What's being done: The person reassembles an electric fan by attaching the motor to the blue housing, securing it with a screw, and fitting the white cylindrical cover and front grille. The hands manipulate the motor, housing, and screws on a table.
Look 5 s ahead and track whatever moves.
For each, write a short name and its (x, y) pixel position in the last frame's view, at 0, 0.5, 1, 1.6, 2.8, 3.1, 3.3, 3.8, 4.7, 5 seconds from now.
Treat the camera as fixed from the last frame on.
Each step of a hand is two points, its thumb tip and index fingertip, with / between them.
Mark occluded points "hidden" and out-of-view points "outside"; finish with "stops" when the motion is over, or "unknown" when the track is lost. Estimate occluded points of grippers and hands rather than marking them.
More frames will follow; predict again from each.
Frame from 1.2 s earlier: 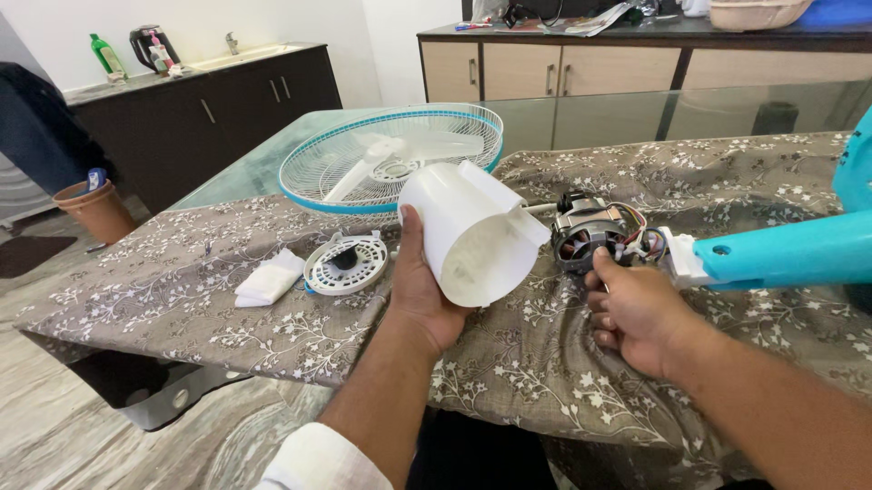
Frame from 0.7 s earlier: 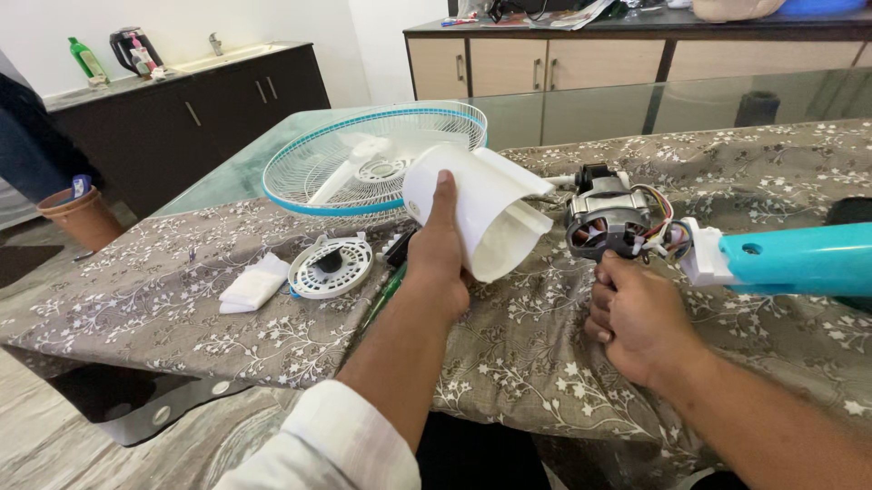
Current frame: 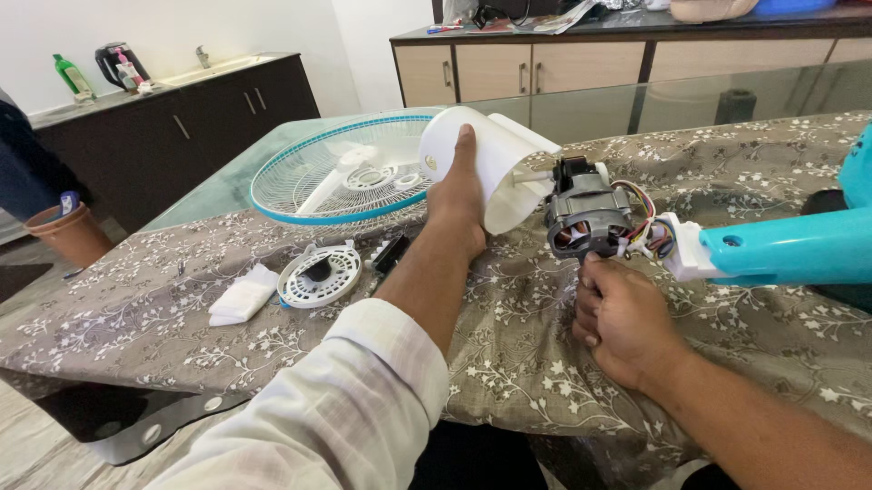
white cylindrical motor cover: (488, 163) (537, 154) (544, 177) (566, 186) (585, 206) (583, 208) (582, 211) (580, 211) (572, 218) (572, 218)
blue fan body with motor: (736, 250) (734, 247) (728, 249) (730, 252) (723, 244) (722, 251) stops
round black cap: (317, 269) (317, 269) (317, 269) (317, 269) (317, 269) (317, 269) (317, 269) (317, 269) (259, 261) (334, 289)
left hand: (466, 128)/(469, 169) (518, 132)/(515, 167) (520, 145)/(530, 178) (544, 171)/(548, 185) (566, 167)/(596, 197) (557, 174)/(587, 200) (559, 181)/(571, 215) (554, 197)/(551, 229) (357, 274)/(323, 256) (332, 288)/(326, 270)
right hand: (591, 258)/(590, 282) (587, 262)/(590, 287) (585, 265)/(590, 289) (582, 261)/(587, 284) (573, 270)/(581, 289) (576, 265)/(581, 286) (575, 265)/(581, 284) (579, 252)/(577, 274) (637, 314)/(655, 315) (645, 315)/(663, 318)

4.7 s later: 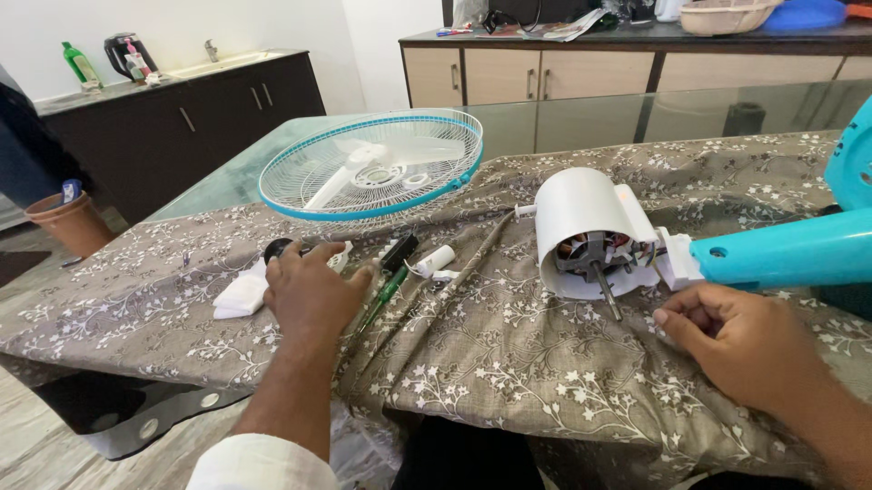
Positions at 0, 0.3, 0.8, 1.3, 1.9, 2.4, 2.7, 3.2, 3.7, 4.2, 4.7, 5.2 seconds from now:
round white perforated plate: (332, 261) (333, 261) (352, 232) (469, 241) (645, 336) (682, 308) (671, 288) (679, 272) (648, 311) (630, 301) (631, 295) (616, 278)
round black cap: (278, 249) (351, 280) stops
left hand: (373, 267)/(339, 248) (347, 280)/(341, 261) (328, 210)/(328, 211) (421, 217)/(435, 221) (621, 284)/(627, 290) (648, 392)/(643, 289) (618, 295)/(614, 293) (616, 293)/(628, 285) (572, 290)/(609, 252) (606, 328)/(586, 299) (611, 312)/(605, 267) (586, 291)/(576, 277)
right hand: (654, 316)/(671, 318) (660, 318)/(678, 323) (658, 318)/(677, 319) (663, 319)/(684, 322) (688, 320)/(681, 325) (742, 282)/(700, 298) (788, 266)/(707, 316) (798, 274)/(701, 313) (691, 323)/(681, 315) (664, 318)/(665, 309) (665, 315)/(667, 304) (660, 307)/(672, 297)

